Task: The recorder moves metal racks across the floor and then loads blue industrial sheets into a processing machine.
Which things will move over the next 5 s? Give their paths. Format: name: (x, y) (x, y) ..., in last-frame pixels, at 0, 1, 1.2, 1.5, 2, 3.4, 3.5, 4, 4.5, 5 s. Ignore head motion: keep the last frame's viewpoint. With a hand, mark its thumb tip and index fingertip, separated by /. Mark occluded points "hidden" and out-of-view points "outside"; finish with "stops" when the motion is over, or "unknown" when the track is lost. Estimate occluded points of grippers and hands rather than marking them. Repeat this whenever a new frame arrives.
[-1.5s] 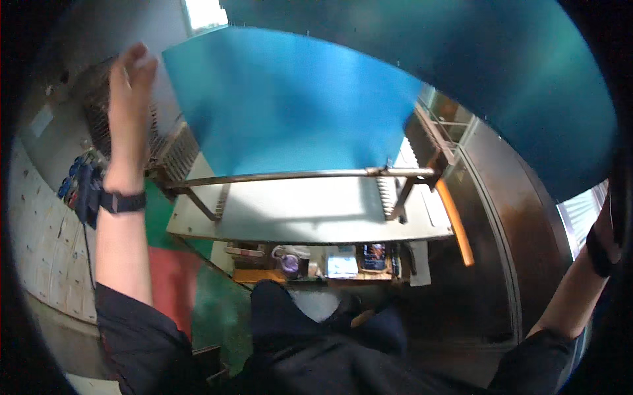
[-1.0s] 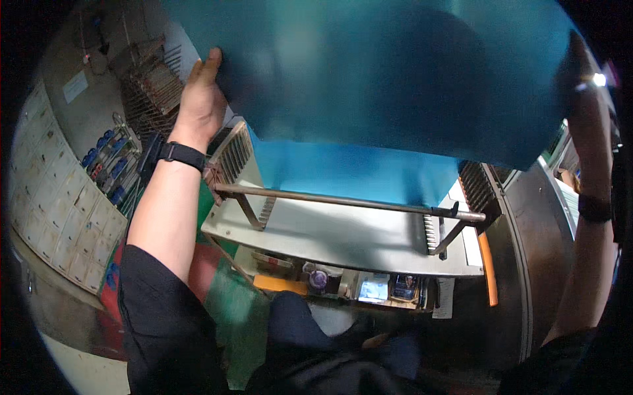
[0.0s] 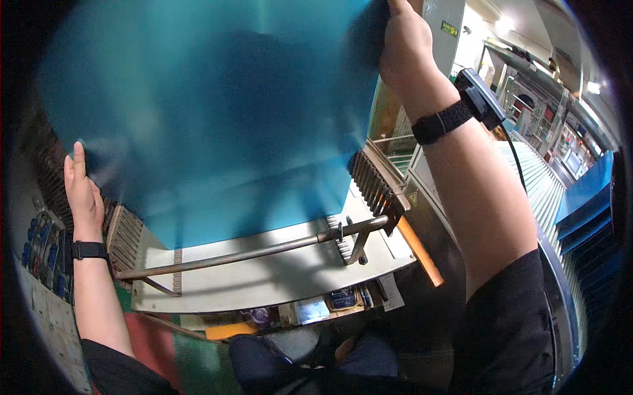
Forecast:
large blue sheet: (213, 94) (228, 69) (225, 61) (223, 53) (219, 88) (224, 106) (223, 104) (222, 121) (216, 129) (229, 106)
left hand: (75, 144)/(74, 150) (87, 132)/(76, 130) (86, 137)/(69, 131) (87, 136)/(72, 123) (109, 168)/(102, 159) (112, 172)/(105, 185) (110, 173)/(104, 186) (109, 173)/(103, 183) (108, 172)/(104, 173) (100, 161)/(92, 161)
right hand: outside (373, 30)/(368, 27) (378, 28)/(376, 22) (422, 9)/(407, 14) (371, 10)/(364, 20) (364, 263)/(365, 254) (373, 258)/(373, 251) (395, 268)/(395, 256) (351, 310)/(346, 300) (334, 338)/(325, 321)

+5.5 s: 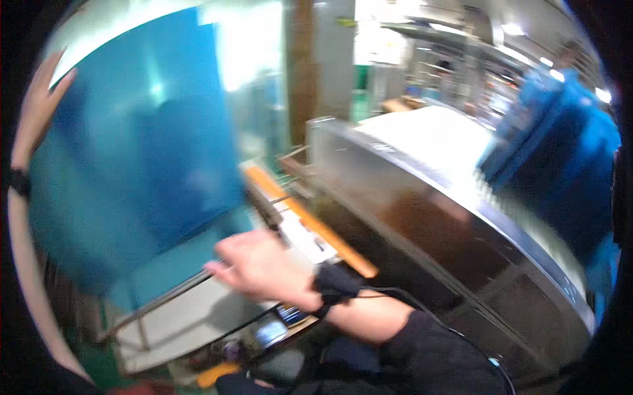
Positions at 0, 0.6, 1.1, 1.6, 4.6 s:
large blue sheet: (147, 159) (154, 156) (166, 201) (190, 262) (190, 262)
large blue sheet: hidden hidden hidden (543, 129) (102, 181)
right hand: (219, 263)/(239, 257) (229, 261)/(228, 254) (225, 261)/(221, 239) (517, 83)/(541, 80) (197, 9)/(199, 23)

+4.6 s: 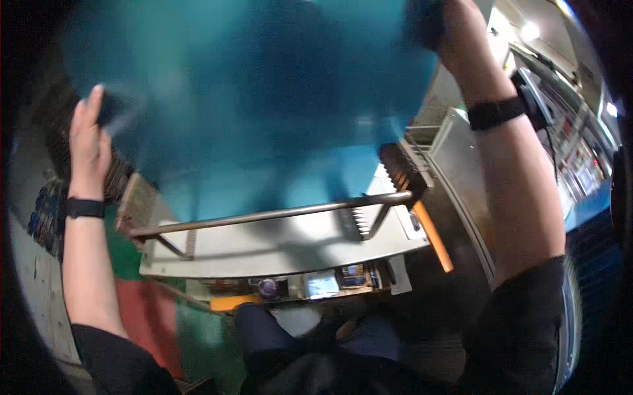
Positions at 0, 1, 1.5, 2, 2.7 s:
large blue sheet: (257, 54) (301, 69) (238, 71) (257, 76) (324, 146)
left hand: (105, 84)/(108, 80) (106, 68)/(112, 68) (119, 79)/(122, 82) (118, 91)/(122, 89) (107, 99)/(101, 94)
right hand: outside (445, 0)/(421, 12) (441, 2)/(421, 3) outside/(417, 17) (435, 16)/(427, 29)

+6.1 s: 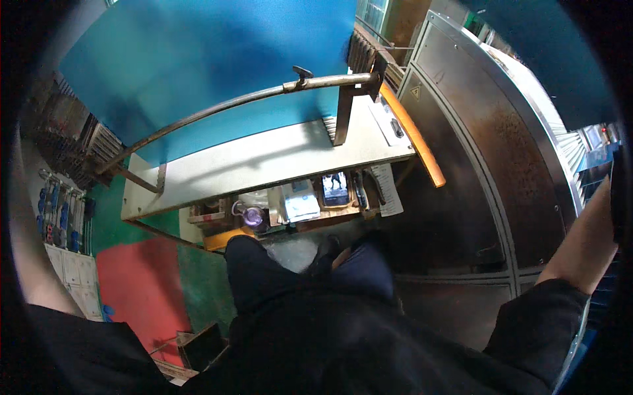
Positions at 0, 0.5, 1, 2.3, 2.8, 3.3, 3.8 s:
large blue sheet: hidden outside outside outside (204, 27) (204, 40) (199, 31)

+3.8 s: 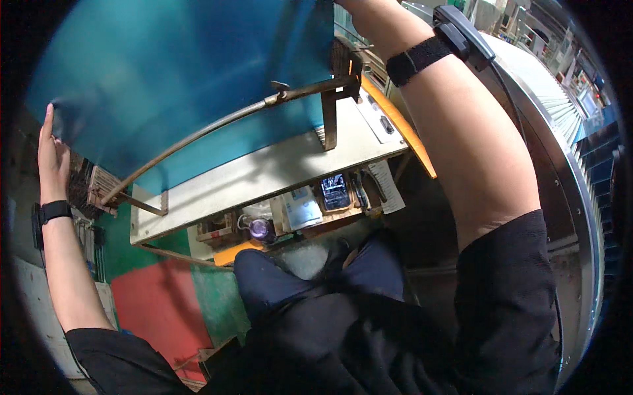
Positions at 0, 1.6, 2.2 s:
large blue sheet: (183, 54) hidden (206, 41)
right hand: outside (263, 86)/(283, 94) (254, 59)/(264, 69)

